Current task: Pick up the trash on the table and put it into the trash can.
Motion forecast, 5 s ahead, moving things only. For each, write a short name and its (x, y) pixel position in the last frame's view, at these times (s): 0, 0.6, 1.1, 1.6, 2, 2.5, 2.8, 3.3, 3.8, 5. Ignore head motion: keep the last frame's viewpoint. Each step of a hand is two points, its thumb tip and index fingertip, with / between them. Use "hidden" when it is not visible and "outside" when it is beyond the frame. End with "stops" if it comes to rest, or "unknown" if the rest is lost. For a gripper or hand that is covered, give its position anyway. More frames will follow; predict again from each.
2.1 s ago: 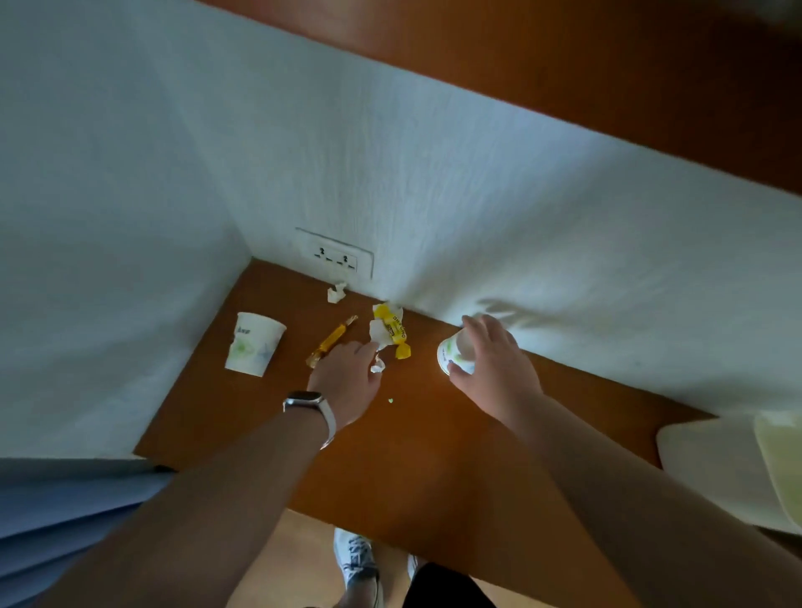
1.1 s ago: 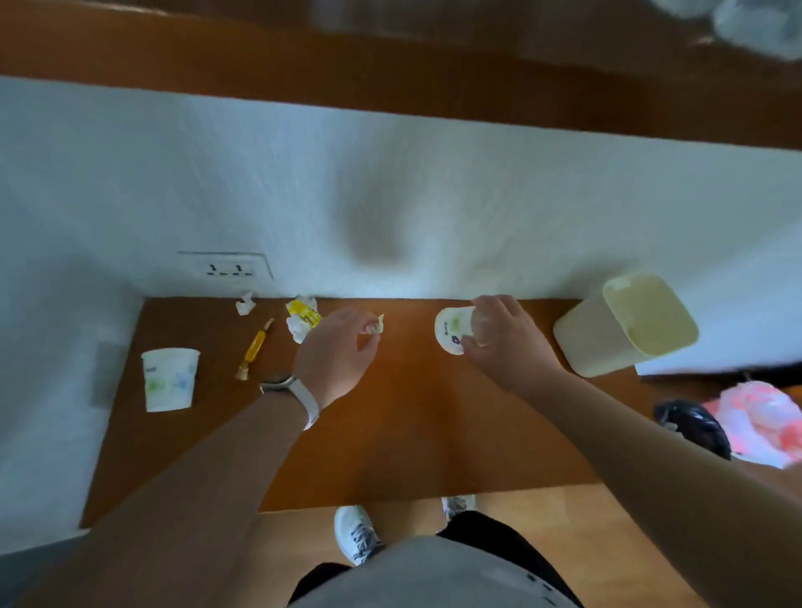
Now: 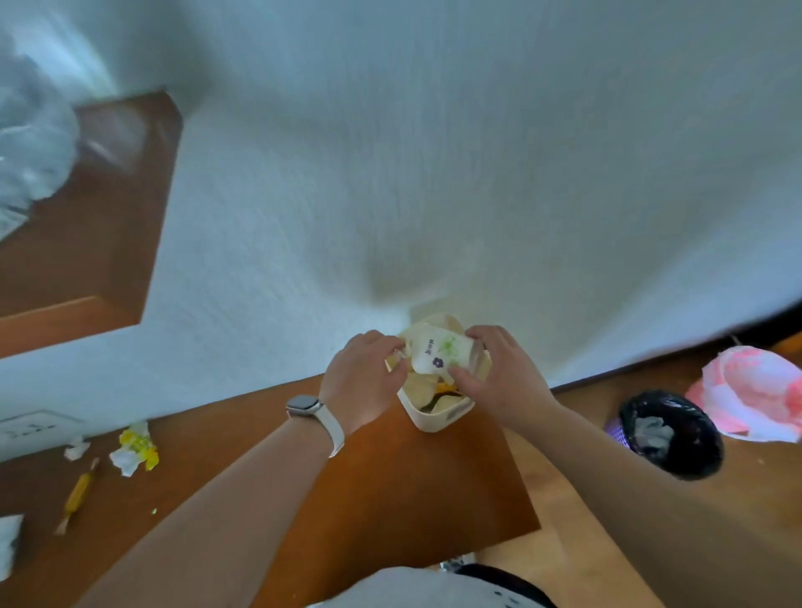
white paper cup with green print: (442, 351) (443, 362) (443, 370) stops
long orange wrapper: (78, 494) (78, 494) (78, 494) (78, 494) (78, 494) (81, 485) (78, 494) (50, 507) (122, 452) (413, 357)
yellow candy wrapper: (140, 448) (140, 448) (140, 448) (140, 448) (140, 448) (132, 442) (137, 446) (122, 448) (183, 428) (471, 353)
left hand: (403, 357)/(401, 343) (353, 393)/(348, 375) (179, 495)/(172, 462) (35, 563)/(34, 528) (48, 526)/(44, 499) (74, 495)/(72, 483) (69, 503)/(75, 497) (51, 513)/(51, 505) (124, 463)/(129, 455) (417, 361)/(415, 347)
right hand: (449, 366)/(466, 330) (401, 381)/(398, 354) (224, 461)/(231, 423) (95, 521)/(108, 483) (105, 479)/(118, 455) (130, 454)/(132, 428) (142, 448)/(145, 435) (126, 454)/(135, 433) (204, 441)/(196, 430) (469, 358)/(468, 343)

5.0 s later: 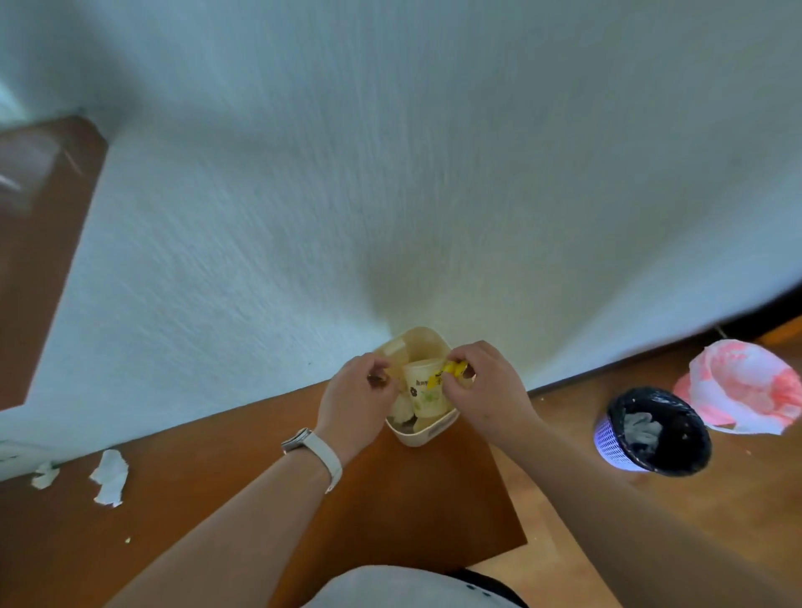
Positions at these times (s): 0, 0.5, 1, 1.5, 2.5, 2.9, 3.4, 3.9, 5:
long orange wrapper: (390, 375) (401, 413) stops
yellow candy wrapper: (449, 371) (435, 395) (419, 422) hidden hidden hidden hidden hidden hidden
crumpled white tissue: (110, 478) (110, 478) (110, 478) (110, 478) (104, 483) (121, 485) (108, 510) (106, 516) (405, 397)
white paper cup with green and blue print: outside outside outside outside outside outside outside outside (328, 401)
left hand: (394, 380)/(392, 365) (361, 386)/(358, 372) (236, 468)/(226, 436) (21, 594)/(11, 557) outside outside outside outside (342, 421)/(312, 372)
right hand: (447, 375)/(446, 359) (407, 384)/(408, 366) (274, 444)/(275, 406) (69, 558)/(85, 500) (83, 515)/(62, 491) (91, 494)/(85, 479) (83, 509)/(87, 503) (73, 518)/(84, 505) (417, 397)/(422, 402)

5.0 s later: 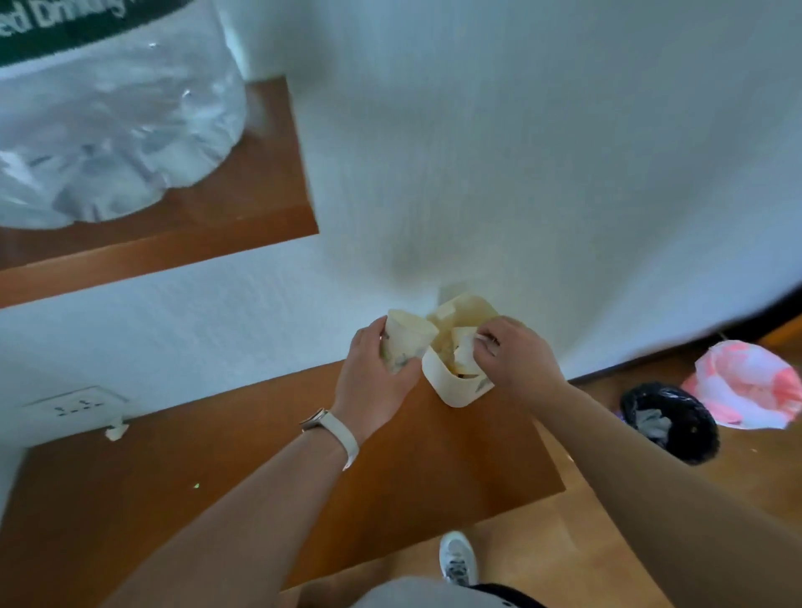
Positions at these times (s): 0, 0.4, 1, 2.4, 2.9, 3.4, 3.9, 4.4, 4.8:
crumpled white tissue: (466, 343) (485, 330) (482, 327) hidden hidden hidden hidden hidden hidden
white paper cup with green and blue print: (406, 340) (454, 319) (462, 352) stops
small white paper wad: (117, 430) (117, 430) (117, 430) (117, 430) (117, 430) (124, 430) (128, 466) (126, 478) (122, 481)
left hand: (419, 355)/(390, 316) (473, 324)/(440, 299) (437, 335)/(415, 308) (62, 498)/(63, 465) (111, 470)/(110, 434) (116, 455)/(120, 427) (123, 470)/(123, 459) (121, 483)/(120, 470) (116, 487)/(117, 473)
right hand: (480, 339)/(483, 346) (495, 319)/(487, 316) (482, 326)/(478, 318) (142, 500)/(154, 472) (175, 493)/(183, 476) (190, 483)/(194, 488) (190, 485)/(193, 482) (194, 481)/(197, 489) (194, 479)/(201, 486)

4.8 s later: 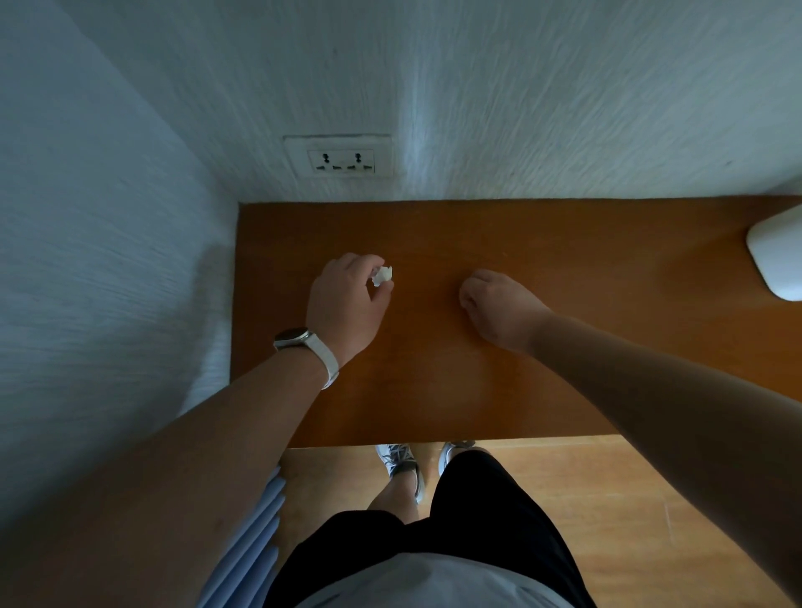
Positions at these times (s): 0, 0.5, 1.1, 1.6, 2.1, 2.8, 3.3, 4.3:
small white paper wad: (382, 275) (378, 281) (384, 291) (398, 292) (407, 297) (533, 283) outside hidden
left hand: (388, 280)/(381, 264) (385, 286)/(376, 270) (391, 294)/(383, 277) (407, 295)/(398, 277) (416, 301)/(408, 283) (548, 295)/(543, 267) outside outside
right hand: (469, 296)/(467, 305) (470, 307)/(472, 309) (474, 303)/(469, 297) (475, 298)/(474, 313) (481, 311)/(483, 319) (650, 318)/(655, 323) outside outside

